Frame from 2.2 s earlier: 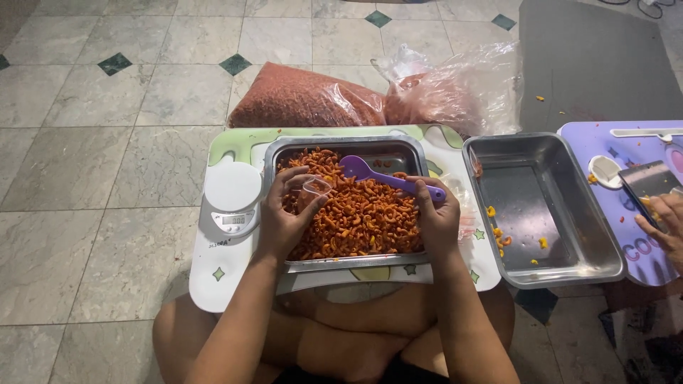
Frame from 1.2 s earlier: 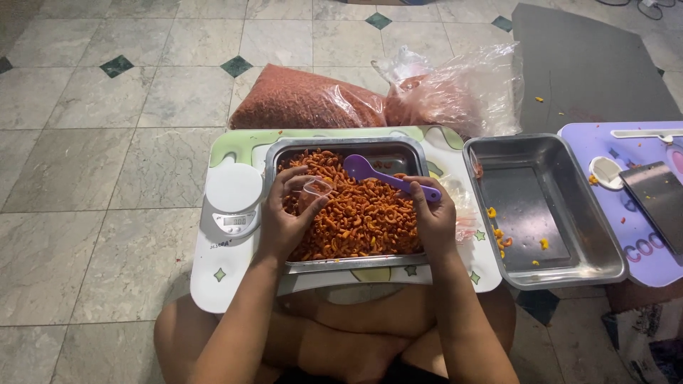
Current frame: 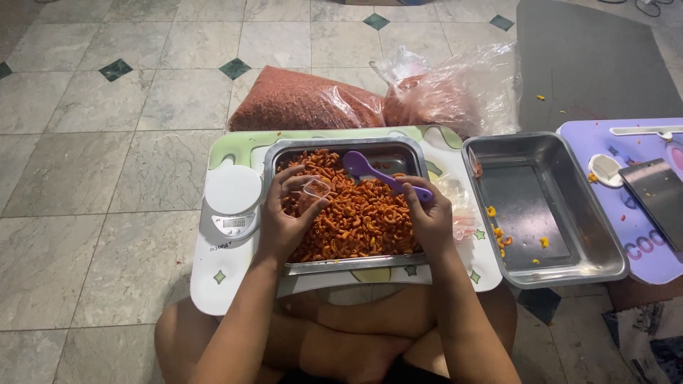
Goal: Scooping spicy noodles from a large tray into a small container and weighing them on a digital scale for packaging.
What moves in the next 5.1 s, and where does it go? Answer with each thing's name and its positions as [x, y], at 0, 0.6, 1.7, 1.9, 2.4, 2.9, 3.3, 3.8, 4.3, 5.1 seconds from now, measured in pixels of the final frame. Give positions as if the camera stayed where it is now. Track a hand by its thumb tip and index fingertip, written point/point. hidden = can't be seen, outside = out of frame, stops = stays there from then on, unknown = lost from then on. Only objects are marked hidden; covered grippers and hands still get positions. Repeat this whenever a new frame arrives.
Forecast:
right hand: [404, 184]/[395, 180] [433, 184]/[416, 178] [407, 185]/[401, 181] [401, 185]/[398, 181] [421, 183]/[413, 179] [428, 188]/[418, 183] [409, 182]/[398, 180] [424, 182]/[413, 178] [429, 188]/[417, 179] [416, 181]/[406, 177]

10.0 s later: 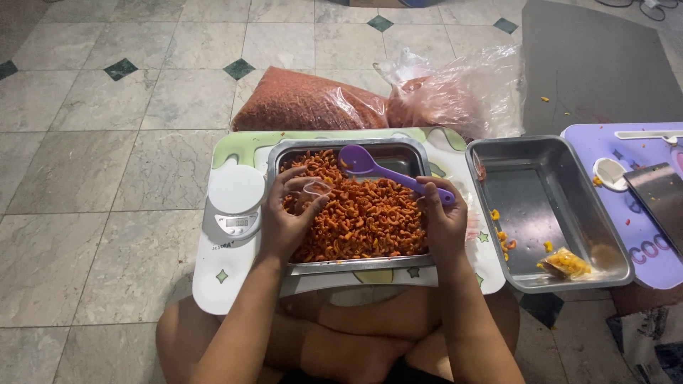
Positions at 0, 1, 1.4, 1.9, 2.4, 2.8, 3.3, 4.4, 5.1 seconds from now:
purple plastic spoon: [388, 174] [388, 174] [392, 174] [389, 176] [384, 181] [384, 182] [373, 184] [392, 181] [390, 179]
small clear plastic bag: [313, 194] [314, 194] [314, 194] [313, 195] [313, 193] [313, 194] [314, 194] [228, 182] [228, 186]
left hand: [329, 197]/[307, 167] [331, 200]/[308, 168] [332, 202]/[307, 168] [329, 199]/[307, 168] [329, 199]/[307, 167] [331, 199]/[307, 167] [332, 200]/[307, 167] [236, 170]/[206, 160] [170, 189]/[175, 193]
right hand: [431, 185]/[419, 181] [429, 185]/[417, 181] [430, 186]/[419, 183] [430, 184]/[419, 181] [415, 183]/[402, 181] [418, 184]/[406, 182] [425, 193]/[412, 189] [436, 182]/[422, 182] [434, 182]/[421, 180]

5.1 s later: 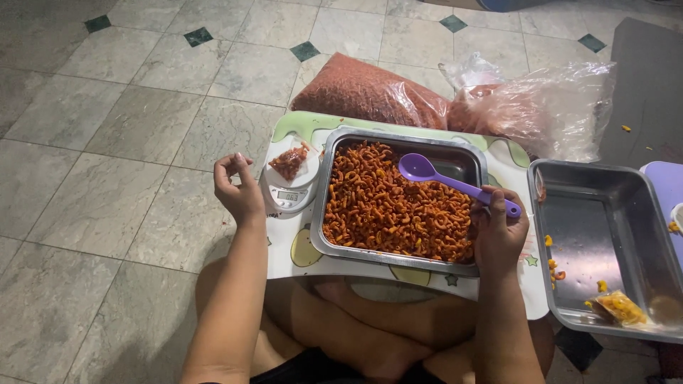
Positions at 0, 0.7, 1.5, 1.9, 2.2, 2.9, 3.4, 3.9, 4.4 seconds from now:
small clear plastic bag: [289, 161] [299, 162] [396, 177] [396, 174] [391, 174] [385, 169] [387, 168] [317, 155] [289, 160]
left hand: [238, 154]/[241, 159] [310, 166]/[304, 148] [390, 183]/[415, 158] [388, 182]/[413, 153] [385, 182]/[404, 162] [378, 182]/[402, 155] [383, 177]/[403, 152] [333, 156]/[319, 126] [293, 149]/[265, 134]

